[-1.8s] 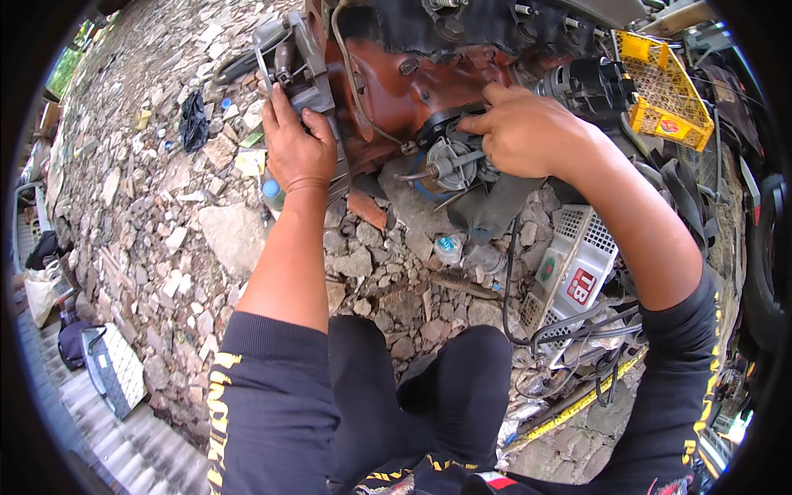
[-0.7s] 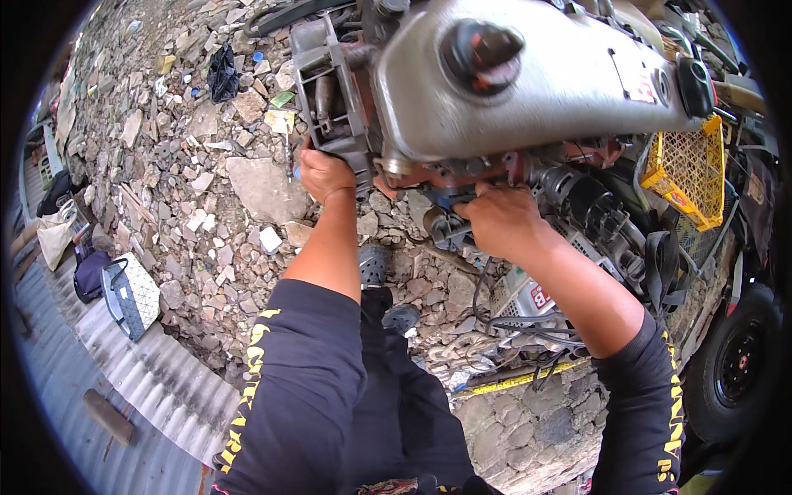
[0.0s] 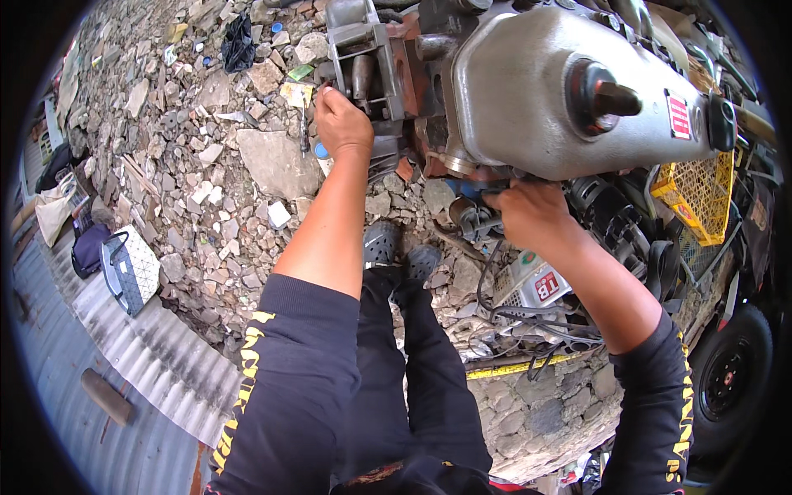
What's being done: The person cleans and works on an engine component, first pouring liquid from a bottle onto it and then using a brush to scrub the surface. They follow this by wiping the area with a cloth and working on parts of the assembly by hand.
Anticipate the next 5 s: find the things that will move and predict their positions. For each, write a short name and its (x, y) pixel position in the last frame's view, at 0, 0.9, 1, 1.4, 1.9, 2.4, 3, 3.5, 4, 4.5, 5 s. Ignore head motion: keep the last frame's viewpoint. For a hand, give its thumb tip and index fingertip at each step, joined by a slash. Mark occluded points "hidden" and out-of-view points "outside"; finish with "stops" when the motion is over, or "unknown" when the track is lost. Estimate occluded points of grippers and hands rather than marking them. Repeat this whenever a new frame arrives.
dark grey cloth: hidden hidden hidden hidden hidden (519, 218) (521, 203) (530, 207) (520, 205) (496, 212) (489, 211)
left hand: (323, 89)/(328, 86) (321, 90)/(327, 82) (321, 88)/(328, 81) (319, 90)/(326, 83) (317, 91)/(326, 87) (315, 92)/(324, 88) (315, 93)/(326, 93) (306, 94)/(322, 99) (317, 91)/(327, 94) stops
right hand: (509, 212)/(492, 199) (519, 209)/(500, 195) (521, 209)/(502, 194) (516, 208)/(493, 195) (514, 215)/(488, 199) (541, 241)/(517, 215) (534, 222)/(521, 191) (536, 225)/(533, 200) (511, 201)/(509, 187) (506, 228)/(502, 220) (495, 239)/(483, 219)

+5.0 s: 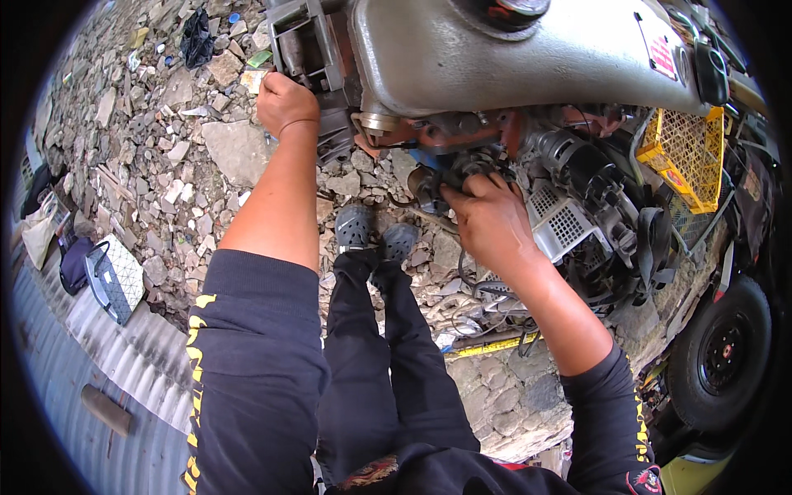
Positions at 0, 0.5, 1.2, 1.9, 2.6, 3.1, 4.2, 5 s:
right hand: (461, 213)/(447, 192) (463, 205)/(463, 195) (459, 205)/(452, 195) (454, 186)/(459, 179) (452, 186)/(455, 180) (450, 188)/(451, 183) (458, 184)/(457, 175) (452, 184)/(454, 176)

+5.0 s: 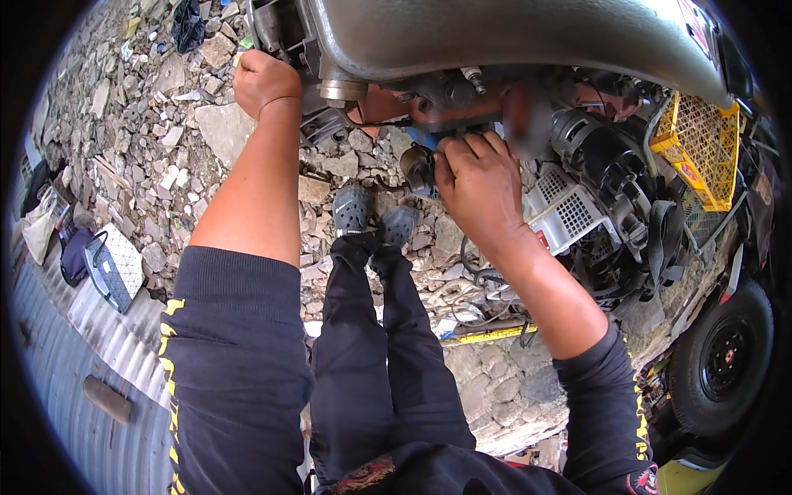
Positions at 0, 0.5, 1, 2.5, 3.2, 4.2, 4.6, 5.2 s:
dark grey cloth: hidden hidden (497, 196) (442, 196) (439, 205) (449, 199) (438, 207) (436, 204)
left hand: (246, 54)/(266, 58) (251, 60)/(269, 62) (245, 56)/(262, 60) (269, 26)/(281, 39) (292, 24)/(301, 39) (279, 30)/(289, 43) (271, 31)/(281, 45) (245, 36)/(254, 49)
right hand: (449, 166)/(451, 156) (453, 178)/(442, 167) (492, 218)/(492, 208) (434, 185)/(432, 185) (436, 187)/(435, 187) (435, 187)/(435, 189) stops

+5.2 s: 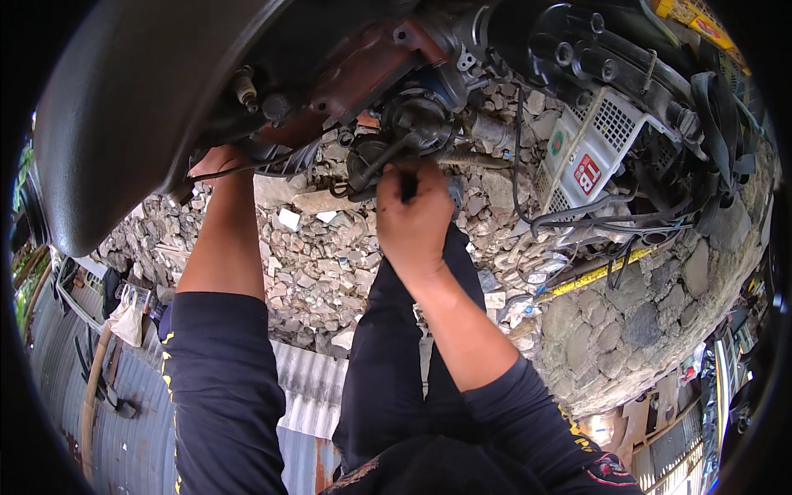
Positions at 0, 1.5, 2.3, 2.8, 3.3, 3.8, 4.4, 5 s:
dark grey cloth: (408, 184) (422, 181) (442, 174) (442, 187) (438, 182) (417, 218) (414, 204) (411, 188)
left hand: (195, 124)/(213, 124) (187, 122)/(194, 134) (160, 125)/(162, 99) (160, 181)/(163, 168) (163, 173)/(149, 167) (346, 170)/(333, 139) (303, 128)/(313, 110) (386, 105)/(395, 85)
right hand: (391, 169)/(396, 172) (440, 143)/(431, 128) (458, 131)/(443, 112) (446, 156)/(458, 139) (445, 148)/(458, 130) (406, 204)/(412, 186) (395, 183)/(407, 166) (400, 165)/(415, 153)

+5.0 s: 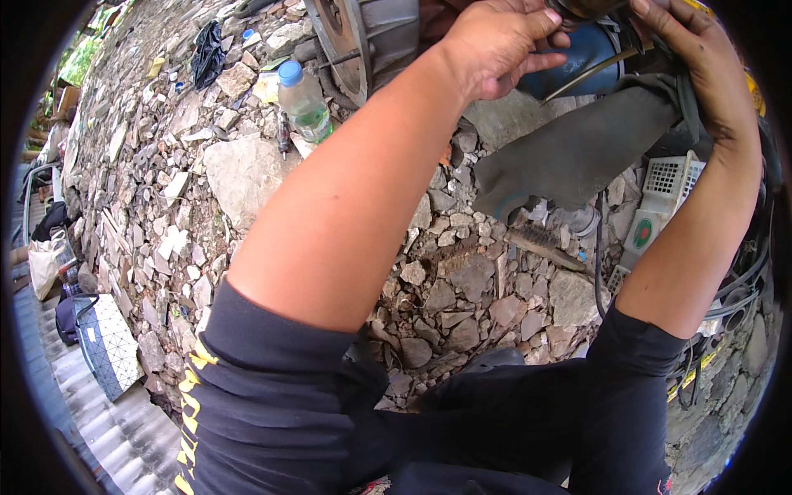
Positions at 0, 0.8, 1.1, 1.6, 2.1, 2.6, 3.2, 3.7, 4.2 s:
dark grey cloth: (575, 151) (573, 147) (581, 144) (585, 141) (632, 154) (651, 159) (654, 157) stops
left hand: (559, 13)/(565, 8) outside/(560, 12) outside/(572, 13) (542, 0)/outside outside outside outside outside outside
right hand: outside/(641, 13) (636, 8)/(634, 15) (631, 4)/(630, 10) (618, 10)/(618, 19) (675, 19)/(665, 24) unknown

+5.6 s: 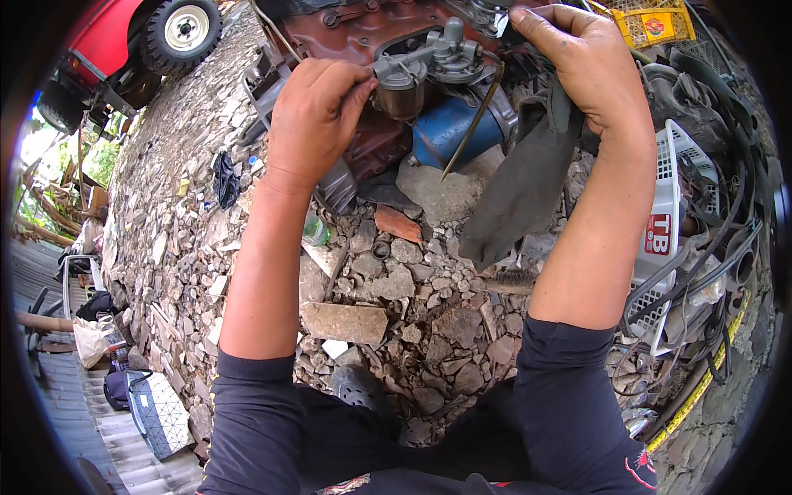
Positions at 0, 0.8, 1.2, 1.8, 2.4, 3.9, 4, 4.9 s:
dark grey cloth: (522, 186) (532, 184) (477, 185) (492, 157) (483, 180) (524, 147) stops
left hand: (368, 82)/(360, 72) (340, 72)/(358, 81) (381, 66)/(373, 53) (384, 66)/(375, 61) (380, 81)/(373, 75) (381, 79)/(371, 77) (381, 80)/(373, 79) (388, 72)/(390, 80)
right hand: (525, 6)/(533, 34) (536, 7)/(544, 38) (455, 8)/(469, 19) (517, 28)/(528, 10) (409, 62)/(416, 41) (500, 22)/(509, 23) (495, 28)/(502, 30) (535, 72)/(529, 65)

